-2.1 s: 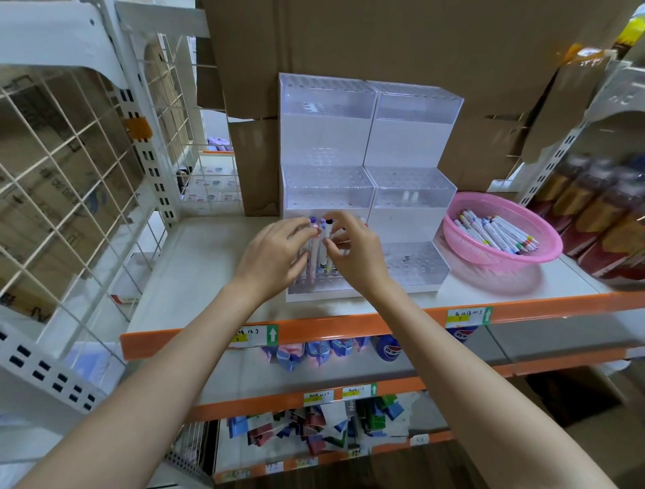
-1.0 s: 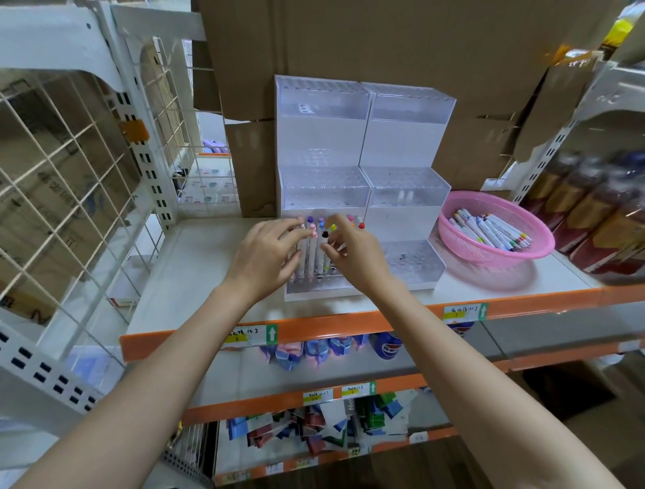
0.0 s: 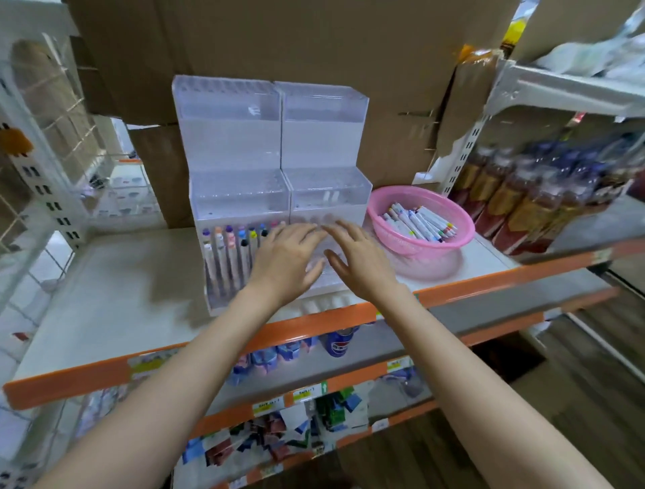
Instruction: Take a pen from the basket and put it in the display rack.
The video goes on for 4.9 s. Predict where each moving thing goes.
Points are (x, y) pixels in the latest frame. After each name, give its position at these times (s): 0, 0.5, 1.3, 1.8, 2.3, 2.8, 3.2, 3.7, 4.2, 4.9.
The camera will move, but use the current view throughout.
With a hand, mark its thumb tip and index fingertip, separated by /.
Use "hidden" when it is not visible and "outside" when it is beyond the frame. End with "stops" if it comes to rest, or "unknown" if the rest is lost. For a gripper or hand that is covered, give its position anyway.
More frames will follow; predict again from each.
white marker with yellow cap: hidden hidden hidden hidden (398, 223) (393, 217) (409, 207) (402, 195) (327, 211) (246, 223)
white marker with lavender-blue cap: hidden hidden hidden hidden hidden (418, 231) (427, 214) (422, 201) (357, 216) (273, 229)
left hand: (321, 260)/(317, 239) (419, 235)/(412, 223) (393, 223)/(390, 222) (403, 227)/(391, 212) (393, 224)/(393, 215) (393, 217)/(392, 215) (409, 208)/(413, 184) (402, 197)/(405, 169) (334, 210)/(331, 179) (258, 217)/(245, 190)
right hand: (327, 250)/(326, 223) (421, 226)/(421, 208) (423, 225)/(422, 224) (419, 226)/(425, 226) (427, 235)/(434, 230) (421, 237)/(423, 235) (427, 212)/(423, 190) (422, 204)/(423, 174) (354, 218)/(354, 186) (270, 230)/(267, 200)

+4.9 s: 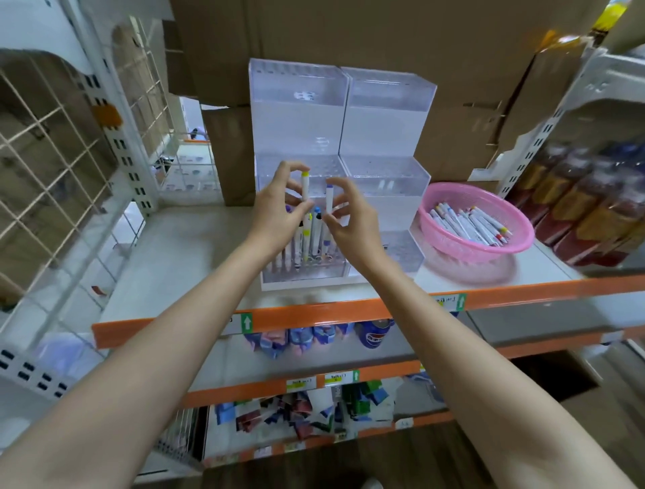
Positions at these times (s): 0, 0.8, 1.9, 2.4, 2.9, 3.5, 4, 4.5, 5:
white marker with yellow cap: (305, 204) (307, 230) (307, 247) stops
white marker with lavender-blue cap: (329, 213) (323, 213) (327, 219) (320, 229) (318, 236) (317, 242) stops
left hand: (316, 199)/(307, 171) (315, 214)/(306, 203) (308, 233)/(307, 225) (301, 233)/(307, 222) (296, 234)/(307, 222) (296, 232)/(305, 223) (295, 236)/(304, 222) (307, 232)/(307, 216) (414, 227)/(402, 208)
right hand: (325, 213)/(326, 184) (320, 214)/(322, 186) (323, 214)/(327, 188) (322, 218)/(323, 202) (320, 225)/(324, 213) (322, 234)/(321, 220) (323, 232)/(318, 217) (329, 241)/(320, 211) (411, 226)/(412, 202)

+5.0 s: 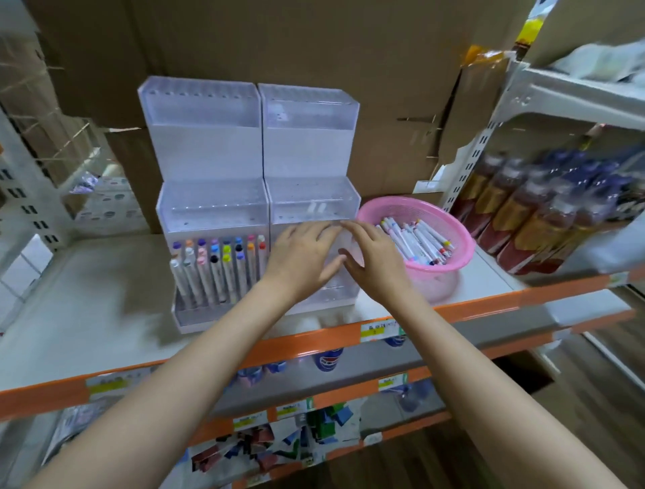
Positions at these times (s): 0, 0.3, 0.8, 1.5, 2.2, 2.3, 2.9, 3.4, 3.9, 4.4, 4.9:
white marker with bright pink cap: hidden hidden hidden (404, 229) (408, 226) (411, 221) (429, 210) (357, 226) (227, 249) (218, 246) (233, 251)
white marker with coral pink cap: hidden hidden hidden hidden (416, 239) (416, 232) (427, 213) (373, 226) (269, 240) (249, 240) (263, 241)
left hand: (342, 256)/(333, 233) (401, 244)/(394, 231) (405, 241)/(392, 234) (403, 247)/(397, 224) (400, 215)/(392, 206) (403, 210)/(395, 203) (416, 198)/(415, 186) (353, 201)/(345, 191) (248, 218)/(235, 210) (244, 221)/(233, 212) (255, 226)/(241, 216)
right hand: (343, 251)/(344, 225) (411, 236)/(414, 221) (411, 241)/(417, 235) (413, 233)/(428, 237) (412, 234)/(413, 231) (411, 229)/(410, 216) (421, 206)/(425, 189) (367, 219)/(374, 201) (266, 228)/(270, 208) (242, 223)/(252, 210) (258, 228)/(266, 210)

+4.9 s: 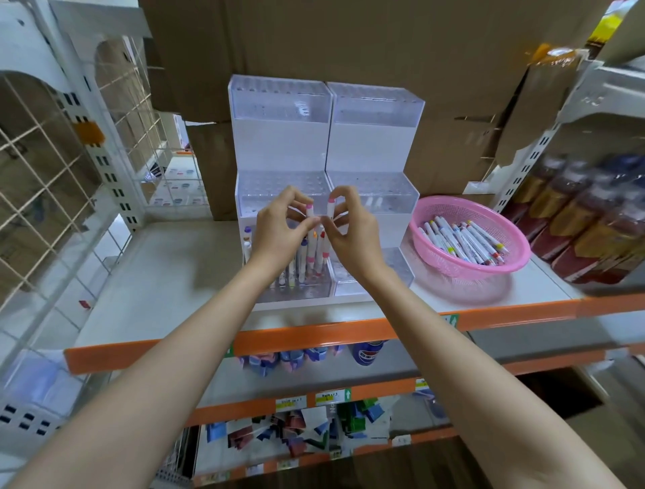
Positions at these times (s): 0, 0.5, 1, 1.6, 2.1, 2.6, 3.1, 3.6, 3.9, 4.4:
white marker with bright pink cap: (310, 234) (312, 244) (312, 252) (312, 262) stops
white marker with coral pink cap: (329, 229) (327, 233) (331, 235) (330, 236) (331, 234) (327, 246) (323, 252) (321, 259) stops
left hand: (321, 215)/(310, 205) (320, 227)/(310, 218) (322, 229)/(316, 224) (316, 252)/(313, 246) (310, 254)/(312, 242) (295, 258)/(309, 237) (296, 258)/(308, 236) (296, 259)/(308, 238) (306, 252)/(316, 234) (403, 254)/(413, 235)
right hand: (323, 217)/(332, 201) (318, 219)/(331, 207) (324, 222)/(335, 208) (326, 226)/(335, 210) (327, 224)/(337, 209) (323, 232)/(330, 224) (323, 241)/(332, 232) (322, 250)/(326, 246) (325, 242)/(327, 234) (432, 235)/(433, 222)

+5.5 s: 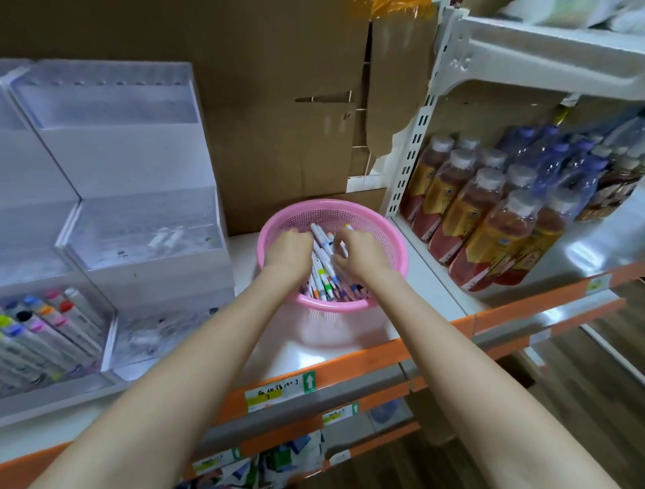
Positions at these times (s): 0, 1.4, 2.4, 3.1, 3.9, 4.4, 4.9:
white marker with pale lilac cap: hidden (309, 241) (97, 312) outside outside outside outside
white marker with reddish-brown cap: hidden (338, 244) (165, 299) outside outside outside outside
left hand: (302, 248)/(305, 242) (314, 238)/(311, 209) (120, 290)/(97, 245) outside outside outside outside
right hand: (338, 252)/(338, 248) (331, 245)/(334, 209) (170, 292)/(165, 235) outside outside outside outside

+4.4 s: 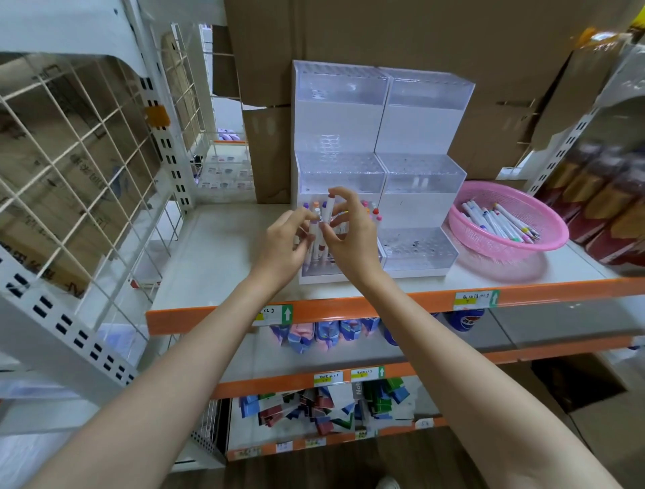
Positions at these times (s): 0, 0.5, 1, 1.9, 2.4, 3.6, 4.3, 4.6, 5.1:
white marker with reddish-brown cap: (326, 225) (322, 229) (318, 235) (318, 247) (319, 248) hidden hidden hidden hidden
left hand: (310, 232)/(316, 219) (307, 236)/(311, 225) (299, 245)/(307, 216) (299, 252)/(312, 212) (307, 246)/(314, 205) (516, 226)/(515, 206) (484, 217)/(477, 218) (479, 214)/(479, 215) (480, 217)/(477, 199)
right hand: (323, 224)/(330, 193) (319, 223)/(324, 198) (318, 226)/(318, 204) (319, 244)/(317, 218) (328, 235)/(328, 211) (519, 220)/(523, 198) (493, 223)/(501, 225) (493, 229)/(502, 234) (492, 228)/(501, 237)

